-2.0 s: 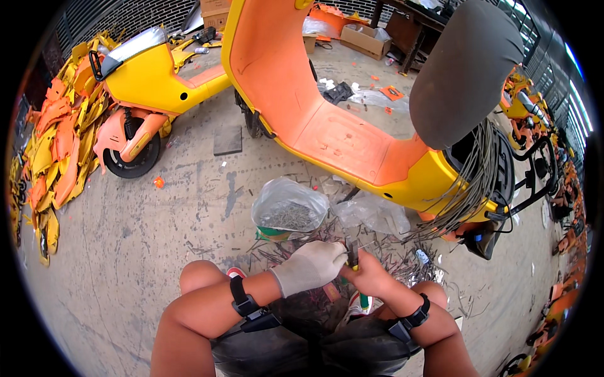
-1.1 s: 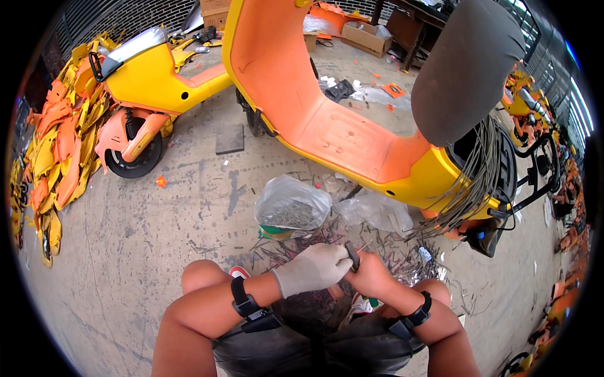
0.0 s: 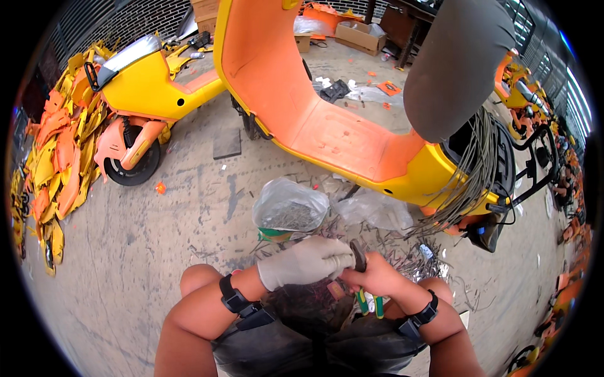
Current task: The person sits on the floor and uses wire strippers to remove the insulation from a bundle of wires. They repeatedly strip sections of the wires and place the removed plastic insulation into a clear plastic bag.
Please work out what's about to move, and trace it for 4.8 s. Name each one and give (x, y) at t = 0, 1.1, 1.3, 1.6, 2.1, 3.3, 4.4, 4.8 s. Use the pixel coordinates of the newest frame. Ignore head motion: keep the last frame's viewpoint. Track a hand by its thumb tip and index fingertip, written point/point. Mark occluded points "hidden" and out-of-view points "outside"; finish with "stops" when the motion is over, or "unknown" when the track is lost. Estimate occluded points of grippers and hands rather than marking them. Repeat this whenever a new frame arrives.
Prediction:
green and yellow pliers: (361, 266) (353, 276) (353, 275) (367, 274) (370, 240) (342, 239) (352, 247) (350, 244)
short gray wire piece: (342, 255) (295, 190) (286, 184) (280, 183) (329, 215) (314, 207) (338, 233) (335, 231)
left hand: (349, 259)/(348, 265) (309, 198)/(299, 196) (295, 191)/(289, 186) (287, 184)/(283, 182) (333, 221)/(339, 216) (315, 229)/(324, 225) (343, 240)/(336, 236) (341, 239)/(331, 240)
right hand: (340, 275)/(343, 275) (341, 278)/(342, 258) (344, 280)/(344, 261) (347, 281)/(345, 263) (366, 221)/(359, 225) (347, 269)/(336, 240) (359, 272)/(351, 233) (357, 274)/(349, 234)

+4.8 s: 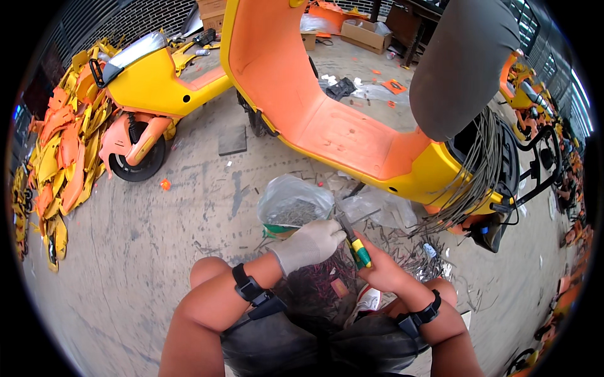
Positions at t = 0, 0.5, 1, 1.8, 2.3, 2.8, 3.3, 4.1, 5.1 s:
green and yellow pliers: (355, 242) (355, 245) (354, 240) (355, 242) (355, 240) (356, 241) (358, 243) (357, 241) (382, 242)
short gray wire piece: (340, 229) (339, 231) (339, 229) (342, 231) (346, 227) (355, 220) (355, 221) (354, 217) (364, 218)
left hand: (346, 237)/(336, 237) (344, 238)/(336, 240) (343, 234)/(334, 238) (345, 236)/(335, 239) (342, 233)/(335, 232) (341, 239)/(340, 234) (344, 238)/(341, 237) (347, 238)/(339, 237) (351, 236)/(350, 234)
right hand: (361, 272)/(354, 232) (352, 270)/(352, 236) (347, 258)/(348, 248) (352, 257)/(356, 251) (351, 255)/(355, 243) (349, 259)/(355, 230) (348, 260)/(353, 231) (351, 253)/(355, 239) (368, 238)/(372, 234)

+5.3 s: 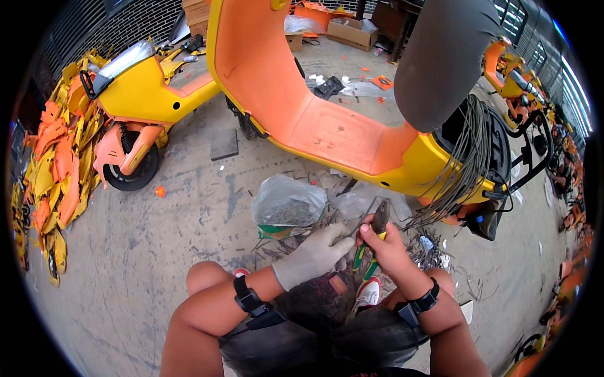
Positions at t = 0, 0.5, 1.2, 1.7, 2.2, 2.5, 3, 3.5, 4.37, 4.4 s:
green and yellow pliers: (375, 236) (370, 239) (380, 244) (371, 240) (371, 242) (370, 247) (369, 249) (363, 251) (358, 260) (357, 258)
short gray wire piece: (361, 220) (358, 227) (373, 230) (354, 233) (352, 235) (351, 237) (352, 238) (344, 245) (299, 233) (300, 231)
left hand: (352, 241)/(351, 245) (353, 245)/(359, 249) (355, 247)/(359, 261) (349, 240)/(343, 240) (351, 240)/(347, 238) (352, 246)/(349, 259) (352, 244)/(345, 250) (337, 261)/(336, 256) (295, 244)/(302, 244) (297, 243)/(305, 243)
right hand: (362, 228)/(362, 228) (361, 228)/(358, 228) (362, 244)/(360, 242) (354, 231)/(357, 236) (355, 232)/(355, 237) (352, 241)/(350, 238) (352, 232)/(355, 239) (346, 234)/(350, 243) (338, 243)/(339, 250) (336, 243)/(337, 249)

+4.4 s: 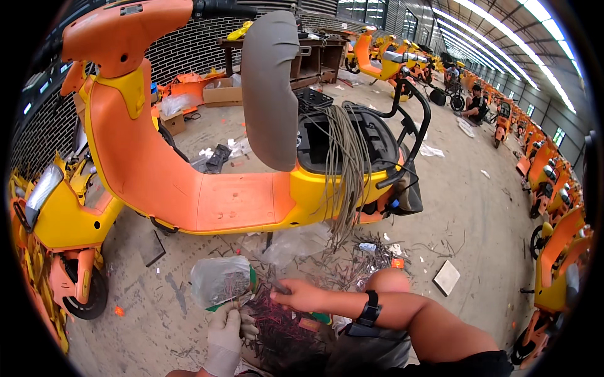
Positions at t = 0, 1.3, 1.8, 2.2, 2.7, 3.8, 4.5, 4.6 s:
green and yellow pliers: (295, 300) (278, 303) (276, 312) (277, 310) (279, 318) (272, 298) (281, 302) (280, 304)
short gray wire piece: (231, 302) (245, 283) (255, 293) (250, 295) (246, 290) (243, 282) (241, 290) (241, 290)
left hand: (233, 312)/(241, 309) (236, 280)/(242, 279) (247, 292)/(254, 290) (241, 296)/(248, 296) (236, 292)/(241, 288) (237, 284)/(243, 279) (232, 292)/(240, 288) (233, 292)/(240, 289)
right hand: (269, 297)/(274, 301) (262, 310)/(268, 308) (262, 324)/(264, 313) (260, 321)/(261, 310) (264, 332)/(257, 317) (258, 306)/(263, 292) (268, 312)/(278, 300) (268, 313)/(276, 299)

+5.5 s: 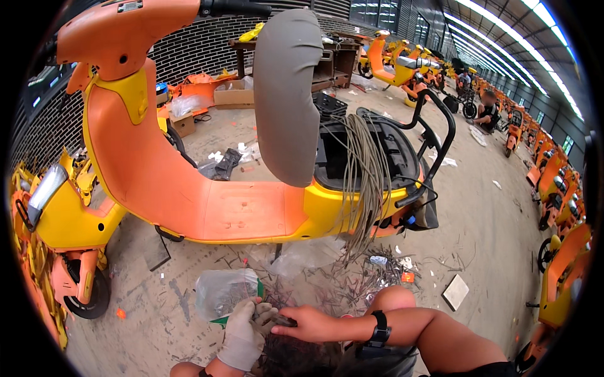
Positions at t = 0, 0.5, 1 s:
green and yellow pliers: (291, 322) (311, 297) (316, 314)
short gray wire piece: (259, 303) (263, 293) (272, 299)
left hand: (248, 304)/(255, 301) (254, 298)/(257, 293) (275, 310)/(278, 302)
right hand: (274, 330)/(284, 323) (296, 306)/(306, 295) (288, 295)/(287, 296)

